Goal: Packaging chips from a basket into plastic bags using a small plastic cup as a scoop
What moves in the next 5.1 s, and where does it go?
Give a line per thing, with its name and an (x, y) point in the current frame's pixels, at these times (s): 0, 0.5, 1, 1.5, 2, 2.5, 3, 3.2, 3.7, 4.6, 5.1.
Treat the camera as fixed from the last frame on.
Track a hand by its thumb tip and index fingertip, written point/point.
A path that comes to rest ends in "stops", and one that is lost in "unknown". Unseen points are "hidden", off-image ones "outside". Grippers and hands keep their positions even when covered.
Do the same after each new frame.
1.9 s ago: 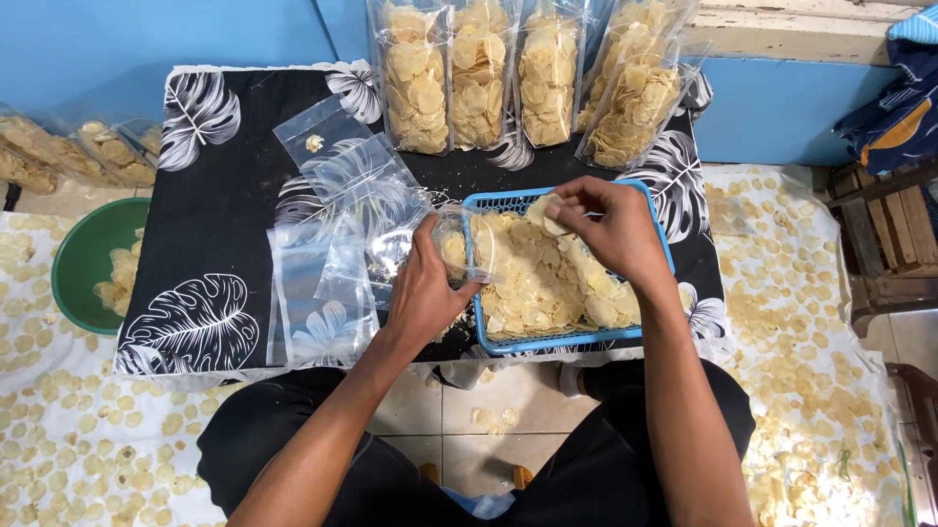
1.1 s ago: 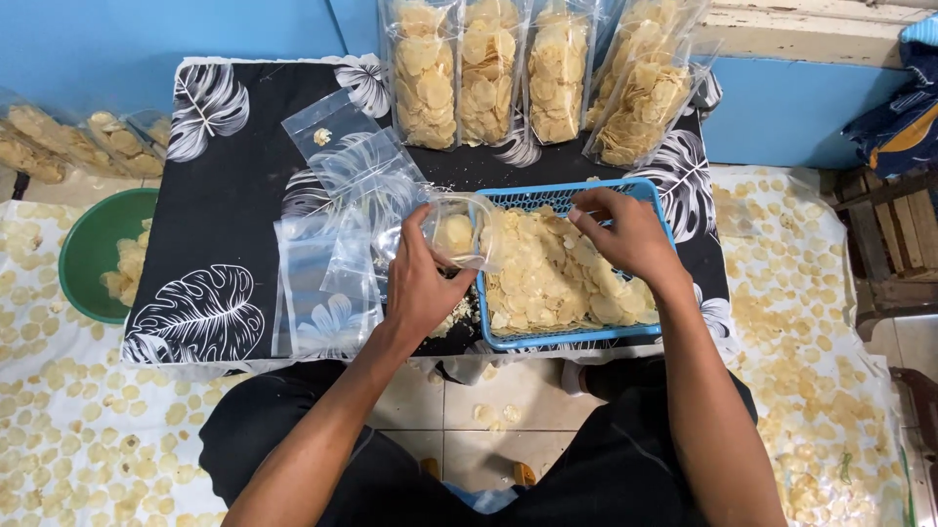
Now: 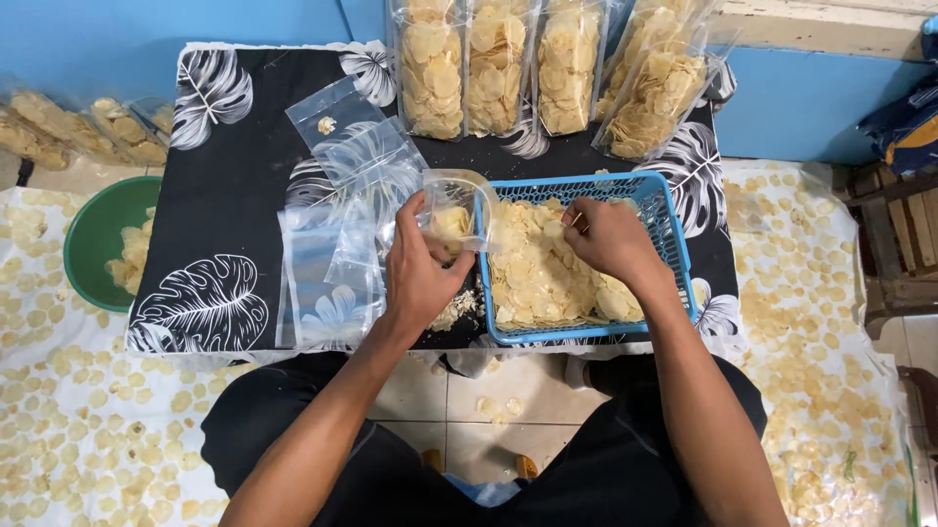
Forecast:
clear plastic bag partly filled with chips: (453, 215) (446, 218) (467, 238) (473, 237) (451, 223) (460, 226) (463, 227) (464, 226) (462, 227) (466, 231) (453, 227)
round pale yellow chip: hidden hidden (546, 201) (502, 226) hidden hidden hidden hidden hidden hidden hidden
left hand: (464, 250)/(419, 195) (452, 254)/(412, 197) (482, 266)/(447, 205) (488, 268)/(453, 206) (462, 255)/(427, 205) (474, 255)/(439, 205) (476, 257)/(440, 206) (475, 258)/(439, 207) (475, 260)/(440, 209) (485, 265)/(438, 194) (462, 257)/(421, 197)
right hand: (572, 233)/(572, 226) (574, 234)/(573, 232) (570, 207)/(560, 190) (523, 218)/(507, 199) (570, 221)/(563, 204) (533, 244)/(528, 227) (536, 248)/(535, 240) (528, 243)/(534, 235) (532, 243)/(539, 241) (511, 227)/(498, 202) (564, 231)/(567, 216)

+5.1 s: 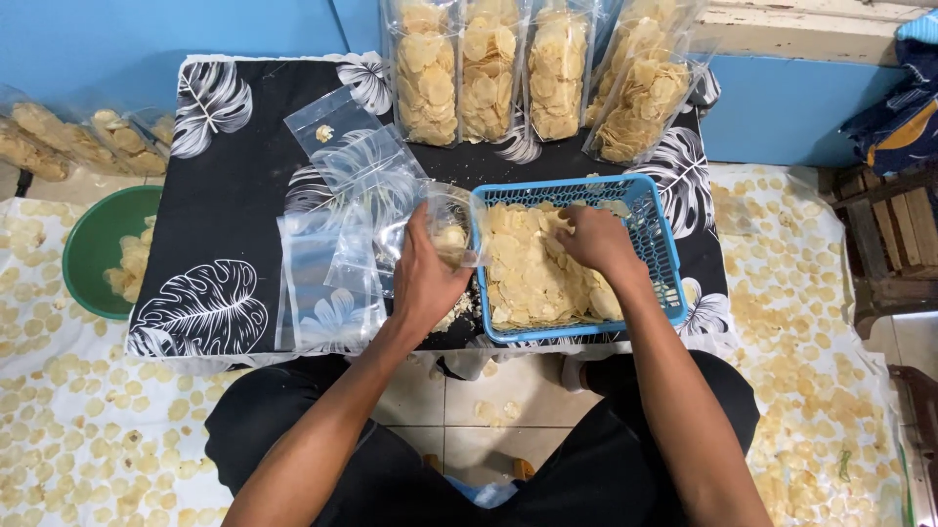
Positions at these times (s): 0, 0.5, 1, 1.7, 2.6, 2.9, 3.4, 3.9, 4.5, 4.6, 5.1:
clear plastic bag partly filled with chips: (451, 230) (462, 232) (467, 237) (551, 356) (606, 412) (558, 373) (445, 264) (455, 257) (473, 268) stops
small bunch of pale yellow chips: hidden hidden hidden (657, 358) (701, 458) (625, 406) hidden hidden hidden hidden hidden
left hand: (461, 259)/(420, 201) (474, 266)/(435, 204) (482, 269)/(440, 204) (565, 411)/(526, 305) (598, 467)/(599, 360) (558, 422)/(533, 314) (482, 297)/(409, 225) (492, 304)/(437, 227) (480, 307)/(450, 225) stops
right hand: (561, 233)/(564, 218) (562, 224)/(558, 220) (548, 237)/(551, 224) (650, 372)/(658, 340) (696, 471)/(706, 438) (613, 415)/(622, 383) (560, 263)/(562, 254) (544, 260)/(541, 243) (540, 235)/(539, 217) (531, 242)/(526, 223) (515, 250)/(508, 238)

